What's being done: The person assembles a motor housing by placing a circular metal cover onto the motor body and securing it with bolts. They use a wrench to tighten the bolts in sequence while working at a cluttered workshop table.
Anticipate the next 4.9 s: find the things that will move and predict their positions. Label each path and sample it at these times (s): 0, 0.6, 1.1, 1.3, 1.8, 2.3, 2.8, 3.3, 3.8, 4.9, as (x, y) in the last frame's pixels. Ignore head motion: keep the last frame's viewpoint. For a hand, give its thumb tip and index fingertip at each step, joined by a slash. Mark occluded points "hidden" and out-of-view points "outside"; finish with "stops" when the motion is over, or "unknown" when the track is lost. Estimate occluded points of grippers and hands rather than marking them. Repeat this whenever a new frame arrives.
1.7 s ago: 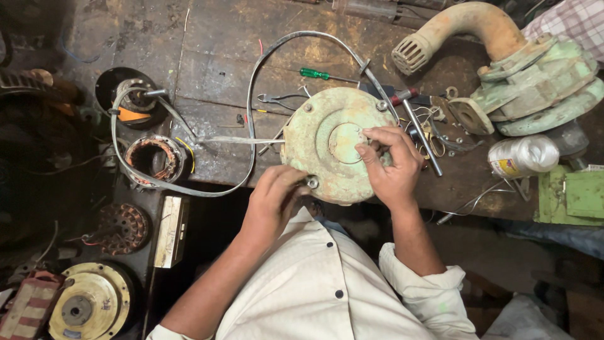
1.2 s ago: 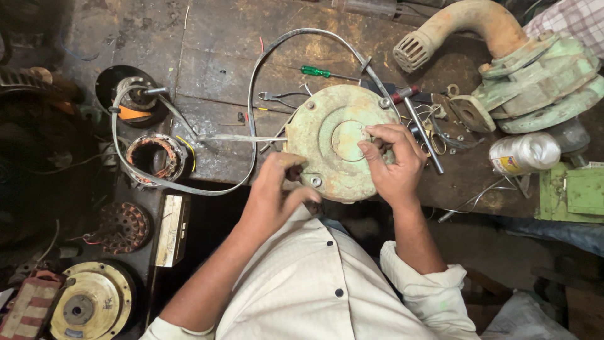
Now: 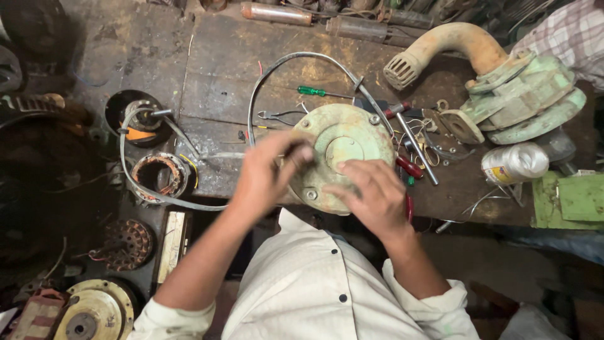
left hand: (309, 152)/(309, 141) (309, 119)/(301, 118) (306, 124)/(310, 114) (305, 125)/(312, 114) (306, 126)/(309, 113) (307, 123)/(308, 113) (307, 122)/(305, 105) (308, 115)/(308, 112) (307, 120)/(303, 108) (305, 113)/(309, 114)
right hand: (330, 182)/(342, 165) (349, 156)/(354, 152) (352, 155)/(354, 151) (352, 156)/(355, 151) (352, 155)/(356, 151) (353, 155)/(355, 151) (353, 154)/(357, 151) (353, 154)/(357, 150) (352, 154)/(356, 150) (413, 215)/(403, 212)

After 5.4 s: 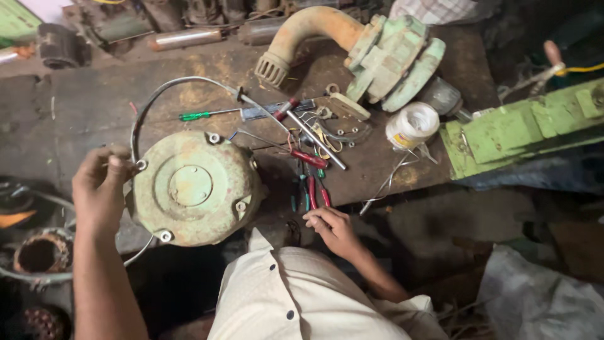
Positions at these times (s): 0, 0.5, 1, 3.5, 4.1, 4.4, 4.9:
silver ring wrench: hidden hidden hidden hidden hidden (369, 167) (206, 72)
silver cover bolt: (214, 138) (214, 138) (214, 138) (214, 138) (214, 138) (214, 138) (183, 113)
left hand: (121, 159)/(126, 157) (109, 290)/(109, 282) (155, 266)/(150, 259) unknown
right hand: (313, 218)/(307, 217) (320, 192)/(321, 183) (336, 197)/(337, 187) unknown

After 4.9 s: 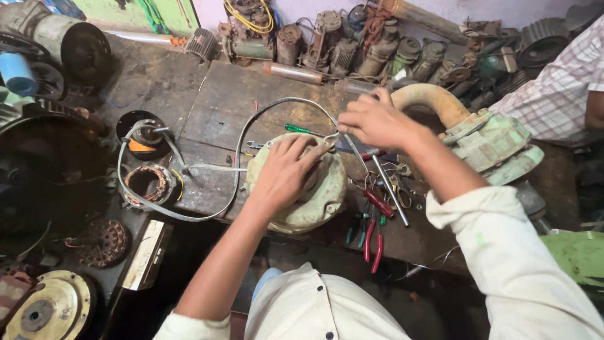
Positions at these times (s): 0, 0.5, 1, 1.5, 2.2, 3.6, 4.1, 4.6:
silver ring wrench: (361, 118) (373, 131) (366, 159) (366, 159) (382, 143) (372, 156) (369, 108) (374, 161)
silver cover bolt: (329, 142) (336, 141) (339, 153) (342, 151) stops
left hand: (321, 168)/(324, 150) (324, 162)/(329, 141) (311, 144)/(310, 122) (292, 129)/(290, 119) (325, 158)/(331, 136) (329, 159)/(334, 135) (326, 164)/(335, 140) (324, 164)/(333, 137)
right hand: (344, 131)/(345, 128) (349, 138)/(351, 135) (346, 153)/(352, 143) (342, 154)/(341, 147) (357, 149)/(359, 147) (346, 144)/(354, 149) (354, 136)/(348, 132) (350, 147)/(356, 152)

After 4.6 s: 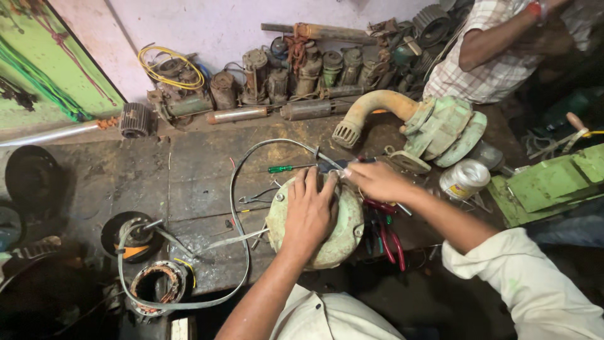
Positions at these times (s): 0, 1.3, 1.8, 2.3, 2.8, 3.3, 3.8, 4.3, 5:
silver ring wrench: (372, 178) (368, 160) (370, 164) (372, 168) (374, 174) (372, 151) (373, 198) (381, 178) (375, 197)
left hand: (333, 200)/(332, 172) (321, 198)/(322, 177) (319, 192)/(316, 182) (325, 203)/(325, 188) (334, 206)/(330, 182) (334, 206)/(334, 180) (338, 206)/(334, 181) (338, 206)/(335, 174) (340, 205)/(331, 179)
right hand: (346, 173)/(351, 175) (349, 161)/(348, 154) (310, 158)/(303, 146) unknown

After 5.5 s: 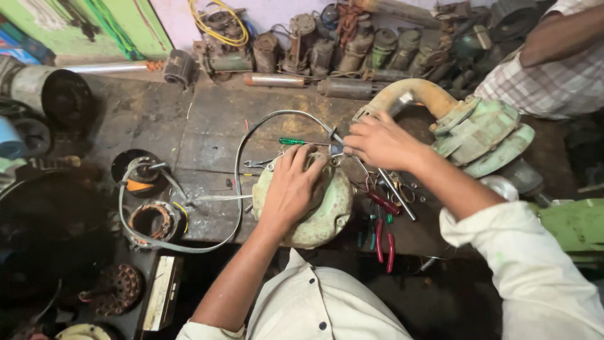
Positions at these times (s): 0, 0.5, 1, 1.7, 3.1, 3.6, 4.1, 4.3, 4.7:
silver ring wrench: (372, 127) (366, 178) (372, 124) (387, 155) (342, 116) (381, 138) (364, 119) (347, 109) (372, 173)
silver cover bolt: (335, 161) (335, 159) (335, 158) (333, 157) (327, 139) (339, 151) (336, 153) (338, 153) (336, 158)
right hand: (349, 153)/(352, 147) (341, 162)/(348, 167) (347, 148)/(348, 143) (360, 147)/(365, 150) (324, 127)/(317, 119) (345, 146)/(352, 142) (340, 146)/(345, 139) (335, 141)/(338, 131) (349, 159)/(355, 162)

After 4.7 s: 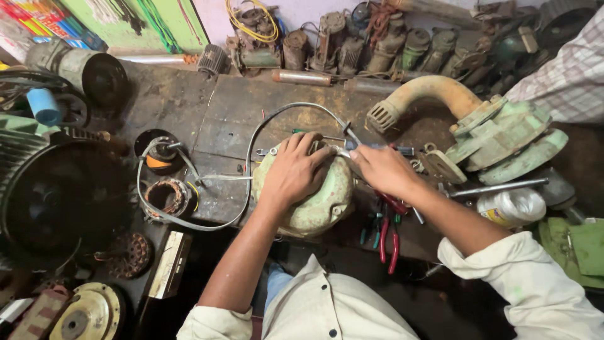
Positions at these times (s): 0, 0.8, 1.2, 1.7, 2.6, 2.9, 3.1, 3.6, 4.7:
silver ring wrench: (376, 170) (388, 137) (388, 152) (374, 117) (391, 153) (399, 146) (376, 115) (378, 168) (385, 137)
right hand: (352, 153)/(360, 157) (345, 140)/(354, 138) (357, 145)/(362, 145) (347, 135)/(357, 134) (348, 144)/(358, 146) (358, 141)/(369, 143) (350, 133)/(354, 129) (351, 150)/(365, 151) (351, 145)/(357, 139)

